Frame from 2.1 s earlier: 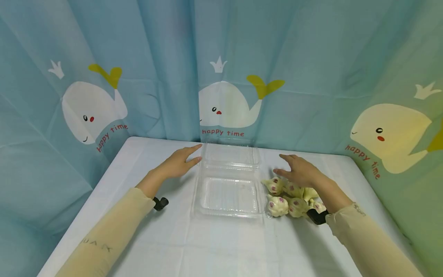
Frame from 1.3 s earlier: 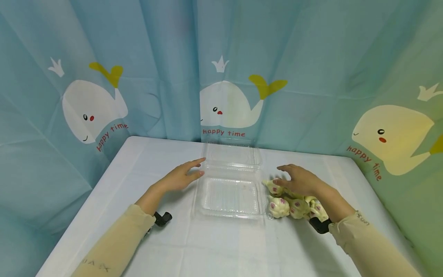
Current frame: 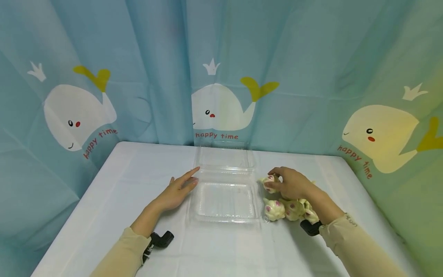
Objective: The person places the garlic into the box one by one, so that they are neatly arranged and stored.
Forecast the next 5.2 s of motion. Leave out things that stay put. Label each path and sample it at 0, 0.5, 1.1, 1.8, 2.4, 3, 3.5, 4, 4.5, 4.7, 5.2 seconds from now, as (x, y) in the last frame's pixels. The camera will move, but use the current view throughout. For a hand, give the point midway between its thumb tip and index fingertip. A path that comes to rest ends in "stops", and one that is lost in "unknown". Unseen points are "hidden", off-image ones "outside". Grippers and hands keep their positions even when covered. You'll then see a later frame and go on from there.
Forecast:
white garlic bulb with purple spots: (271, 184) (273, 180) (273, 175) (264, 173) (253, 176) (247, 181) (244, 184) stops
right hand: (275, 179) (277, 176) (277, 172) (267, 171) (257, 176) (252, 182) (251, 185) stops

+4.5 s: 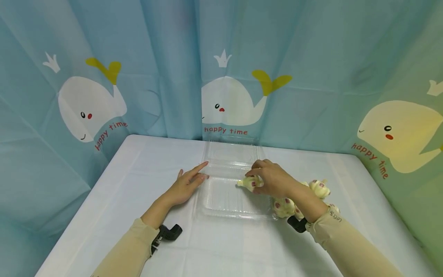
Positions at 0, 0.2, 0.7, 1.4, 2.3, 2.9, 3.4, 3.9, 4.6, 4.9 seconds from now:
right hand: (258, 185) (258, 184) (257, 184) (258, 183) (266, 180) (277, 181) (285, 186) (290, 195) (289, 205) (288, 205)

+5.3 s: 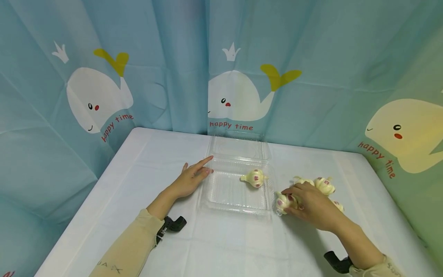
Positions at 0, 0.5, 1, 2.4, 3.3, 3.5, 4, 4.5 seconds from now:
white garlic bulb with purple spots: (285, 203) (286, 202) (290, 199) (284, 187) (270, 189) (269, 189) (264, 193) (262, 195)
right hand: (292, 204) (294, 201) (297, 197) (290, 185) (276, 187) (274, 189) (271, 192) (268, 192)

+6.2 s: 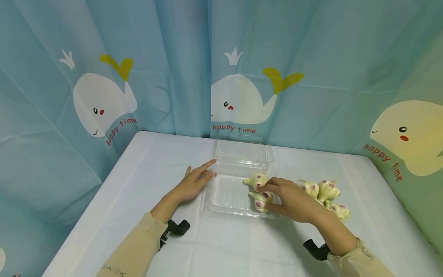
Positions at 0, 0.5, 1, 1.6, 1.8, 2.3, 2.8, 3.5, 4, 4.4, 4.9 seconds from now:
right hand: (269, 199) (274, 193) (282, 187) (291, 183) (294, 183) (300, 182) (305, 184) (309, 186) (310, 187) (309, 186) (309, 182)

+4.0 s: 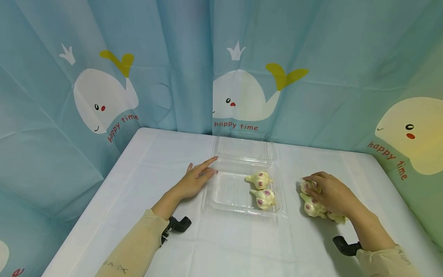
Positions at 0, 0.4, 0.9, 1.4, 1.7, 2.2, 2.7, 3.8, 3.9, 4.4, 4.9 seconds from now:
white garlic bulb with purple spots: (309, 187) (309, 187) (308, 183) (306, 179) (303, 177) (298, 175) (293, 173) (275, 174) (272, 174) (264, 176) (257, 178)
right hand: (312, 185) (311, 184) (312, 181) (310, 177) (308, 175) (303, 173) (297, 171) (278, 172) (276, 172) (269, 174) (262, 177)

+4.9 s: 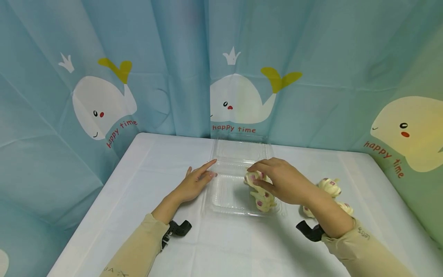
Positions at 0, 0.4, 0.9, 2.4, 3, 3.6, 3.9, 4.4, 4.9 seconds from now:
white garlic bulb with purple spots: (255, 179) (250, 181) (245, 185) (244, 197) stops
right hand: (260, 178) (255, 181) (250, 186) (250, 195) (250, 199) (250, 195) (252, 192) (265, 184) (278, 180)

